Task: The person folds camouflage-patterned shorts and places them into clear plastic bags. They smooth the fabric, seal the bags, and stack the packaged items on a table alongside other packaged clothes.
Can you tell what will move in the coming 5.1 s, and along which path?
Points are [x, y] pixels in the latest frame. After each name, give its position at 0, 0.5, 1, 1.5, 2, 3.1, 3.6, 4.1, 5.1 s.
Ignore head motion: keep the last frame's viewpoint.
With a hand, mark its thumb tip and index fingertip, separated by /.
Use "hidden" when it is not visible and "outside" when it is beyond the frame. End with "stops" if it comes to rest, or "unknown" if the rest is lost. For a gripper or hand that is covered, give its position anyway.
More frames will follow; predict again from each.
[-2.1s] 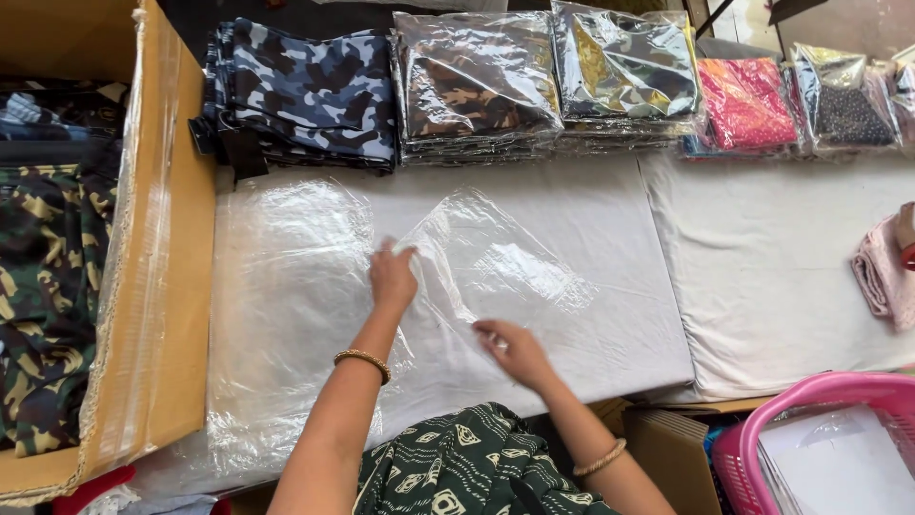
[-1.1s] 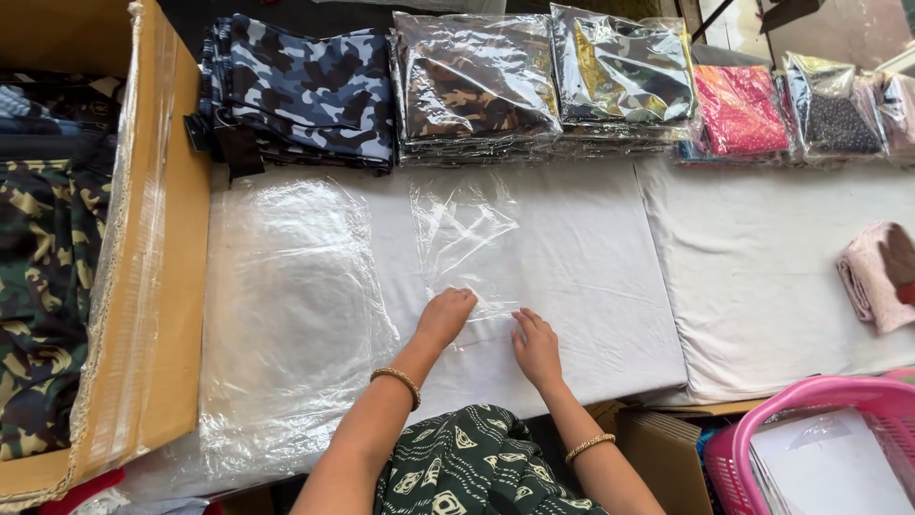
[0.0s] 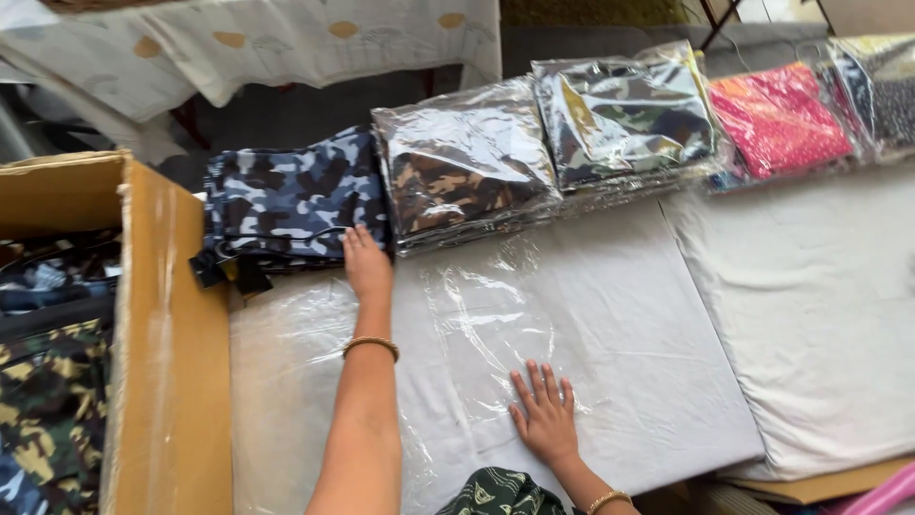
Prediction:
blue camouflage shorts: [297, 197] [322, 232] [458, 413] [475, 409] [476, 406] [524, 393] [524, 394] [470, 401] [529, 361]
left hand: [379, 245]/[357, 222] [372, 307]/[374, 285] [550, 460]/[543, 425] [418, 414]/[387, 397] [431, 412]/[416, 398] [398, 413]/[388, 410] [395, 414]/[385, 410] [386, 406]/[390, 411] [514, 417]/[501, 409]
right hand: [512, 405]/[514, 370] [513, 396]/[515, 361] [515, 377]/[519, 355] [501, 375]/[496, 363] [518, 374]/[516, 361] [552, 396]/[538, 383] [656, 357]/[675, 344] [422, 420]/[422, 395] [588, 296]/[582, 286]

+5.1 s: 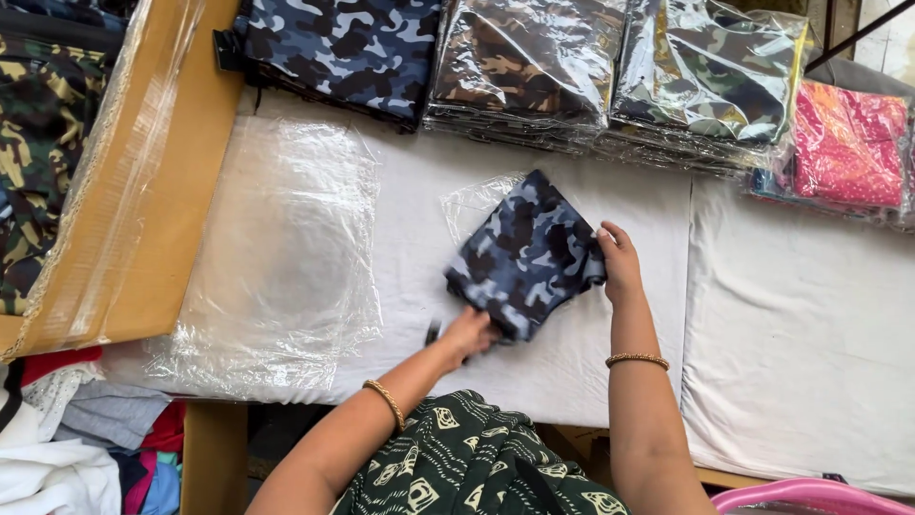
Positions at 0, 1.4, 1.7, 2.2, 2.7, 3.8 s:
blue camouflage shorts: [525, 255] [544, 252] stops
left hand: [485, 314]/[474, 307] [487, 315]/[494, 301] [501, 326]/[537, 324] [520, 310]/[536, 302] [522, 312]/[534, 300] [520, 298]/[529, 299]
right hand: [601, 231]/[599, 223] [551, 317]/[550, 304] [557, 336]/[557, 328] [516, 365]/[510, 355] [534, 341]/[539, 335] [514, 335]/[514, 332]

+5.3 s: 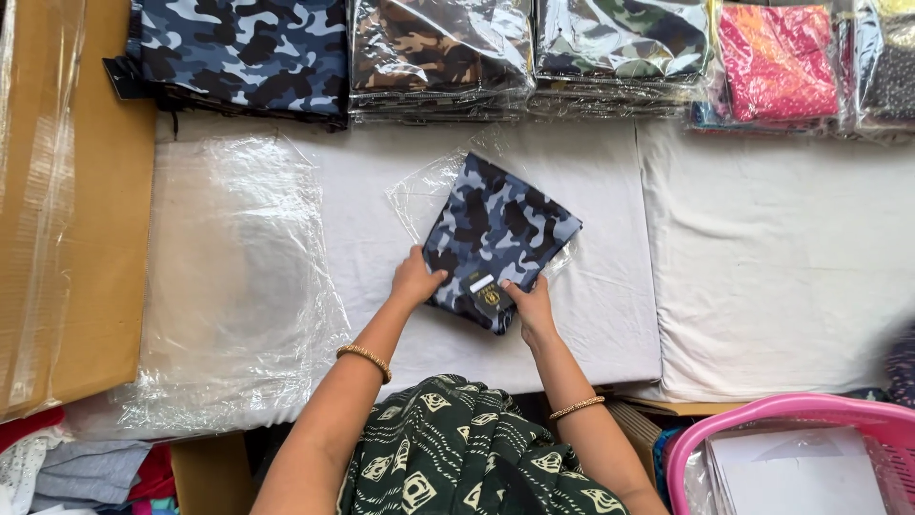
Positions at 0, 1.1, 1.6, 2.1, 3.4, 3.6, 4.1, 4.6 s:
clear plastic bag: [429, 197] [455, 247] [472, 210] [474, 210] [437, 208] [427, 201] [441, 205] [513, 192]
blue camouflage shorts: [499, 239] [535, 255] [488, 326] [462, 341] [477, 289] [471, 320] [480, 303] [499, 224]
left hand: [445, 273]/[420, 245] [477, 320]/[485, 287] [448, 281]/[455, 273] [449, 263]/[451, 260] [445, 293]/[468, 282] [421, 280]/[459, 252] [459, 289]/[499, 271] [458, 322]/[453, 267]
right hand: [507, 282]/[523, 265] [536, 273]/[547, 257] [521, 369]/[502, 357] [510, 381]/[489, 370] [528, 338]/[508, 325] [522, 352]/[501, 348] [482, 302]/[477, 290] [498, 252]/[500, 230]

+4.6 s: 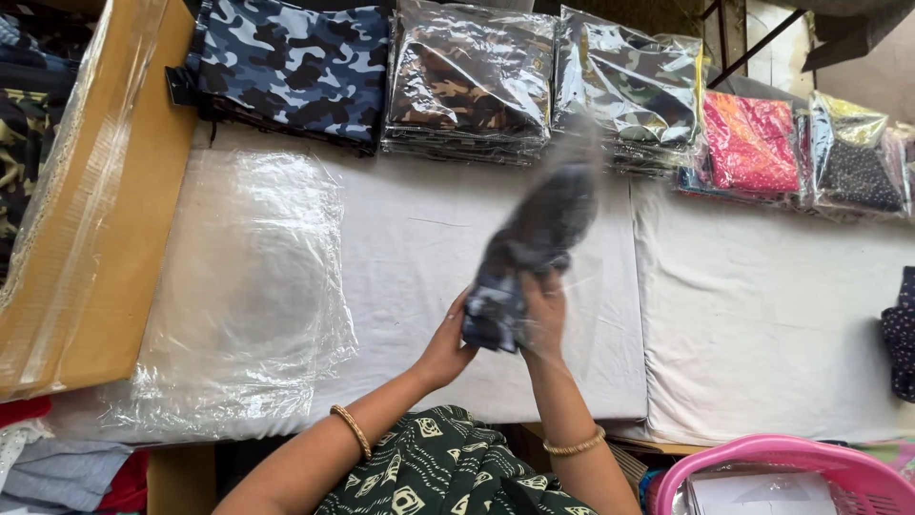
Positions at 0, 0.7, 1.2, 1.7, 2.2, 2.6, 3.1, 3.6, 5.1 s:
clear plastic bag: [546, 222] [472, 251] [482, 255] [481, 264] [493, 267] [490, 270] [485, 272] [479, 284] [477, 269]
blue camouflage shorts: [529, 250] [477, 252] [483, 241] [481, 253] [494, 266] [488, 265] [485, 266] [479, 278] [476, 262]
left hand: [477, 341]/[477, 288] [522, 331]/[543, 311] [513, 340]/[549, 313] [453, 346]/[438, 289] [463, 344]/[434, 294] [453, 351]/[445, 311] [457, 347]/[444, 320] [431, 340]/[438, 346] [463, 361]/[477, 329]
right hand: [527, 276]/[528, 256] [485, 281]/[489, 267] [502, 268]/[501, 254] [465, 281]/[472, 261] [493, 297]/[499, 273] [505, 334]/[486, 308] [464, 347]/[472, 305] [467, 344]/[463, 318] [480, 309]/[489, 283]

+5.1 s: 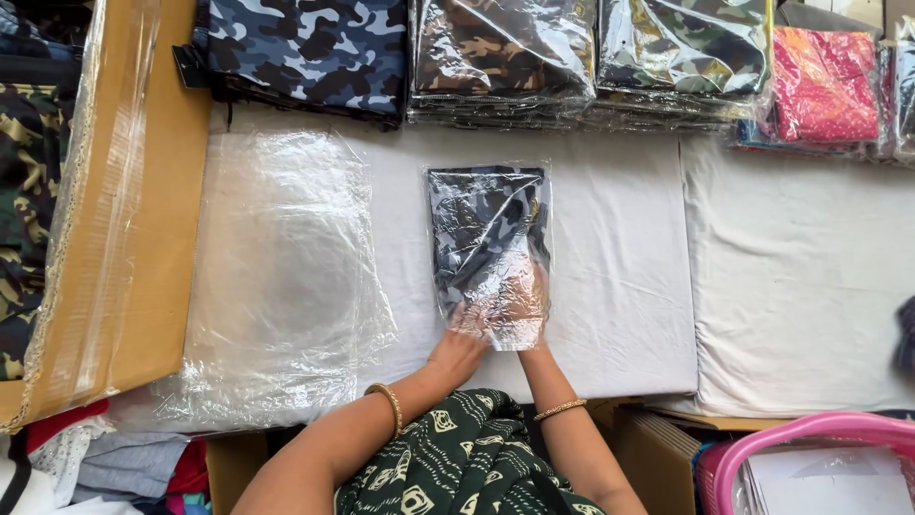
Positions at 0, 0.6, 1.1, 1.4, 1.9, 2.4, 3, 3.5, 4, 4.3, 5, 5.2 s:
clear plastic bag: [490, 250] [474, 245] [481, 248] [480, 244] [477, 247] [476, 247] [475, 249] [469, 241] [464, 243] [478, 243] [484, 239] [484, 236]
blue camouflage shorts: [489, 243] [472, 242] [476, 244] [475, 242] [473, 243] [473, 240] [474, 241] [467, 235] [461, 233] [478, 237] [484, 232] [484, 229]
left hand: [481, 345]/[493, 312] [493, 366]/[493, 312] [493, 363]/[496, 315] [495, 363]/[495, 316] [493, 351]/[494, 313] [499, 352]/[502, 320] [461, 390]/[476, 354] [437, 276]/[426, 290] [501, 274]/[476, 248] [560, 319]/[551, 291] [451, 309]/[470, 269] [420, 311]/[452, 293]
right hand: [495, 292]/[504, 265] [495, 208]/[510, 186] [506, 195]/[511, 177] [492, 182]/[515, 157] [475, 209]/[501, 181] [501, 304]/[513, 264] [488, 322]/[483, 283] [479, 299]/[477, 270] [468, 302]/[485, 268] [479, 319]/[478, 301] [516, 338]/[515, 291] [516, 339]/[524, 298]

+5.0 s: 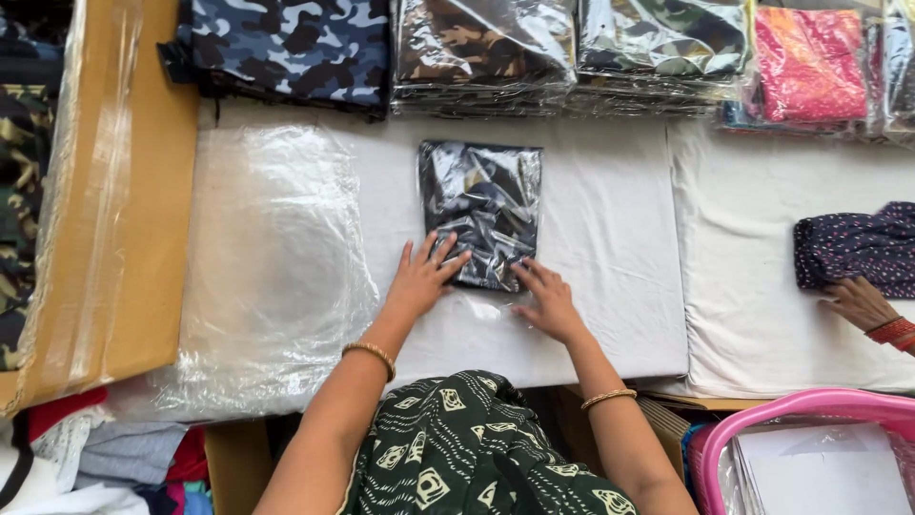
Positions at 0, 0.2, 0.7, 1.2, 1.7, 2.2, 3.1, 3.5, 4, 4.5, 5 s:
left hand: [450, 291]/[467, 252] [419, 294]/[450, 275] [411, 338]/[435, 310] [421, 308]/[424, 304] [430, 274]/[428, 273] [426, 258]/[422, 268] [429, 254]/[422, 258] [484, 268]/[492, 240] [467, 262]/[460, 223] [468, 259]/[461, 221] [451, 274]/[423, 239]
right hand: [514, 318]/[512, 272] [515, 319]/[521, 278] [529, 317]/[514, 303] [522, 286]/[519, 283] [528, 281]/[528, 283] [521, 270]/[528, 277] [480, 271]/[483, 236] [498, 270]/[497, 241] [501, 268]/[499, 238] [501, 271]/[501, 240] [486, 301]/[481, 273]

